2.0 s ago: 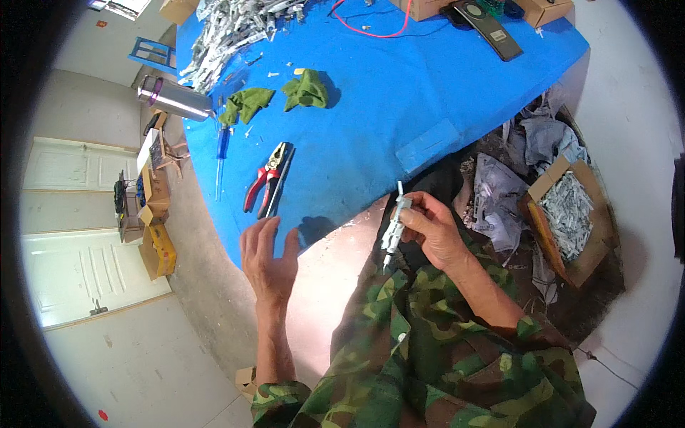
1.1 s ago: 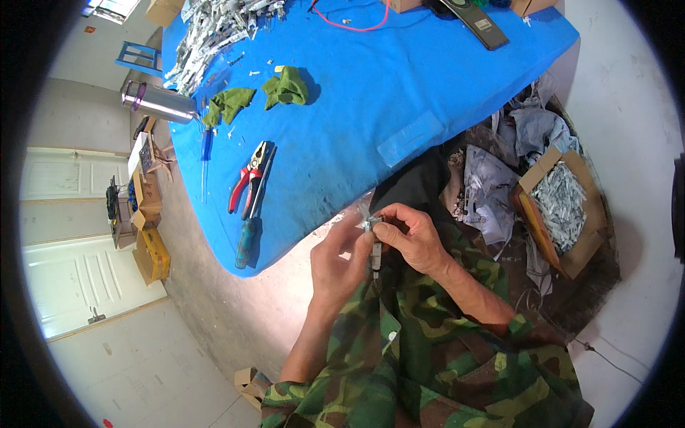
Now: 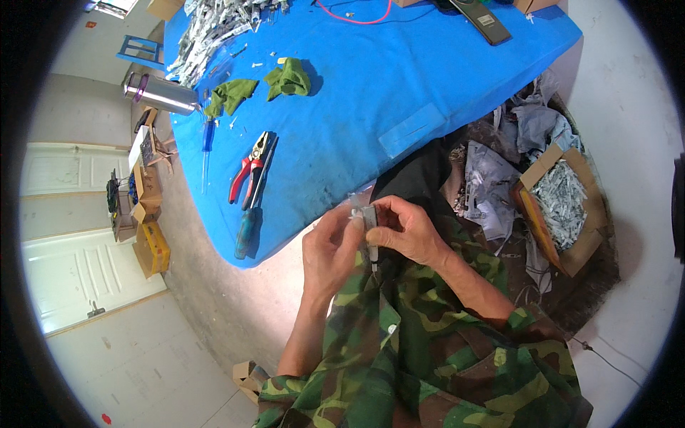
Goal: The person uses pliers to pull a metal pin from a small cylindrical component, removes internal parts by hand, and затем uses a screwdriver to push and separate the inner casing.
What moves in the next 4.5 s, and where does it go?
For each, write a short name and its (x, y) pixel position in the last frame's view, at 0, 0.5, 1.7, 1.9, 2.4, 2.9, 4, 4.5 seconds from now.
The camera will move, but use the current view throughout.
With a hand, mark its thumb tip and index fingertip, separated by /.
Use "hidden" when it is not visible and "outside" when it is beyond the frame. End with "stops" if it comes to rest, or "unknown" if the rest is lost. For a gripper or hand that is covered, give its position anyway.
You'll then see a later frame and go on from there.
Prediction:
red and black pliers: (253, 163) (253, 163) (254, 166) (248, 170) (305, 222) (351, 227) (357, 238) (354, 236)
small grey cylindrical component: (370, 230) (362, 220) (382, 210) (383, 209) (381, 208) (375, 217) (387, 199) (380, 208)
thin metal pin bracket: (356, 210) (344, 203) (377, 176) (378, 172) (371, 178) (368, 179) (371, 176) (358, 187)
left hand: (356, 222)/(355, 213) (349, 217)/(342, 207) (239, 182)/(234, 172) (228, 187)/(225, 182) (283, 245)/(288, 241) (346, 258)/(351, 252) (365, 278)/(358, 246) (355, 274)/(350, 253)
right hand: (368, 232)/(367, 211) (365, 240)/(368, 227) (385, 221)/(378, 204) (387, 219)/(376, 201) (385, 224)/(380, 201) (382, 229)/(373, 209) (389, 221)/(399, 197) (392, 221)/(392, 201)

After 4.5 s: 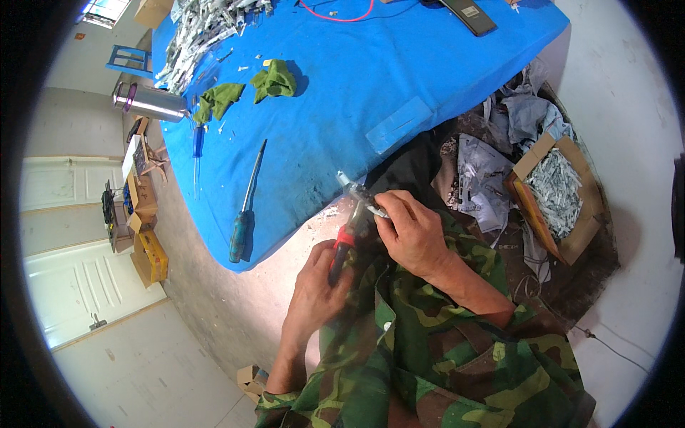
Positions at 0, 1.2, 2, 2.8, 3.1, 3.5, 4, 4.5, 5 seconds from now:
red and black pliers: (347, 233) (350, 239) (355, 229) (348, 231) (358, 230) (366, 233) (359, 236) (350, 237) (348, 237)
small grey cylindrical component: (370, 203) (369, 205) (375, 189) (380, 191) (386, 186) (392, 183) (387, 186) (400, 190) (412, 192)
thin metal pin bracket: (348, 184) (344, 194) (353, 178) (359, 177) (369, 179) (375, 180) (372, 183) stops
left hand: (349, 272)/(343, 250) (358, 271)/(350, 246) (363, 261)/(341, 228) (348, 267)/(331, 226) (362, 265)/(343, 228) (370, 268)/(351, 232) (363, 272)/(345, 234) (352, 272)/(337, 236) (351, 274)/(339, 236)
right hand: (383, 217)/(382, 196) (378, 216)/(392, 210) (393, 198)/(388, 218) (385, 210)/(396, 212) (386, 209)/(399, 194) (390, 197)/(398, 190) (396, 188)/(394, 206) (409, 180)/(388, 203) (422, 183)/(395, 192)

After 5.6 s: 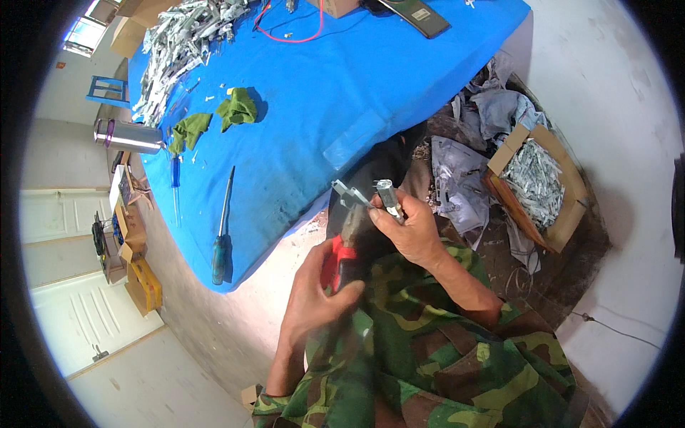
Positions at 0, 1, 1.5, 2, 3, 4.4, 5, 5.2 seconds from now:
red and black pliers: (344, 247) (352, 239) (353, 240) (357, 237) (255, 213) (248, 206) stops
small grey cylindrical component: (390, 199) (432, 174) hidden hidden (396, 207) (361, 238) stops
thin metal pin bracket: (349, 194) (404, 162) hidden hidden hidden hidden hidden hidden
left hand: (354, 284)/(340, 241) (350, 264)/(345, 237) (346, 258)/(344, 238) (350, 254)/(345, 235) (263, 229)/(244, 212) (352, 251)/(346, 231) (340, 247)/(336, 242) (338, 244)/(335, 243)
right hand: (373, 213)/(375, 210) (418, 179)/(417, 183) (534, 202)/(529, 205) (491, 193)/(484, 199) (393, 221)/(390, 199) (368, 254)/(357, 236) (364, 254)/(355, 240) (362, 254)/(354, 240)

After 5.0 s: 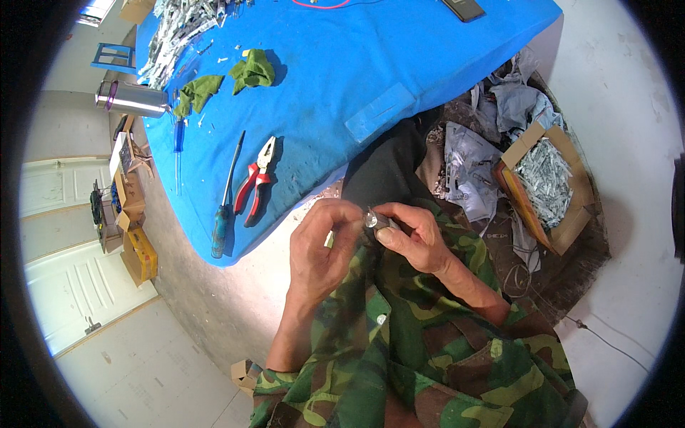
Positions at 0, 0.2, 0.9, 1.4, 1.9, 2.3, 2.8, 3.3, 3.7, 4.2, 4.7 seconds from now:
small grey cylindrical component: (378, 220) (377, 221) (378, 221) (378, 218) (379, 225) (375, 230) (371, 228) (367, 235) (372, 223) (369, 231) (367, 232)
left hand: (356, 225)/(354, 220) (355, 221)/(353, 220) (354, 216)/(350, 213) (362, 233)/(361, 224) (355, 236)/(360, 225) (341, 231)/(345, 225) (352, 230)/(349, 221) (344, 225)/(348, 228) (347, 229)/(339, 220) (356, 242)/(357, 230) (351, 237)/(351, 233)
right hand: (381, 235)/(371, 219) (380, 234)/(370, 219) (383, 235)/(371, 224) (383, 231)/(371, 222) (376, 238)/(370, 225) (377, 241)/(370, 227) (377, 238)/(363, 223) (373, 245)/(360, 229) (377, 232)/(362, 221) (375, 236)/(360, 228) (374, 237)/(359, 231)

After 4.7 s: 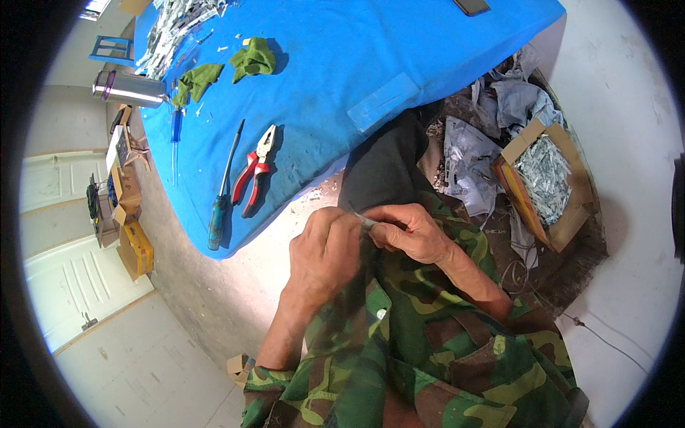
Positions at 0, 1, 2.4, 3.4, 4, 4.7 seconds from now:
left hand: (352, 228)/(353, 224) (345, 234)/(348, 224) (337, 219)/(336, 218) (317, 228)/(320, 222) (347, 226)/(347, 217) (341, 224)/(340, 223)
right hand: (375, 229)/(360, 222) (366, 230)/(358, 220) (362, 227)/(353, 217) (368, 228)/(364, 206) (365, 231)/(359, 212) (362, 236)/(357, 215)

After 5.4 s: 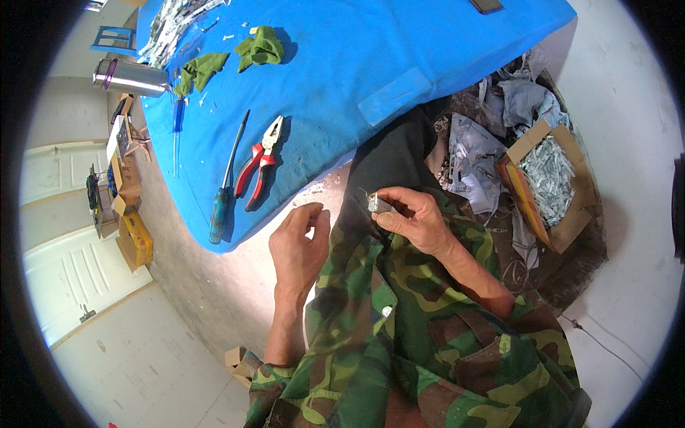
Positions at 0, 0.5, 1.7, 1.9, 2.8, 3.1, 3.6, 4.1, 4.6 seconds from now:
small grey cylindrical component: (380, 207) (371, 218) (373, 218) (373, 217) (370, 215) (370, 214) (371, 219) (372, 225) (376, 205)
left hand: (323, 215)/(319, 210) (337, 212)/(334, 202) (350, 220)/(349, 219) (355, 225)/(355, 221) (356, 228)/(357, 222) (361, 228)/(362, 223) (354, 221)/(354, 227) (354, 224)/(351, 232) (351, 217)/(352, 227)
right hand: (379, 221)/(370, 201) (369, 230)/(361, 210) (373, 227)/(363, 212) (373, 227)/(363, 211) (373, 226)/(362, 209) (374, 226)/(364, 210) (376, 229)/(363, 215) (374, 233)/(362, 219) (385, 217)/(370, 200)

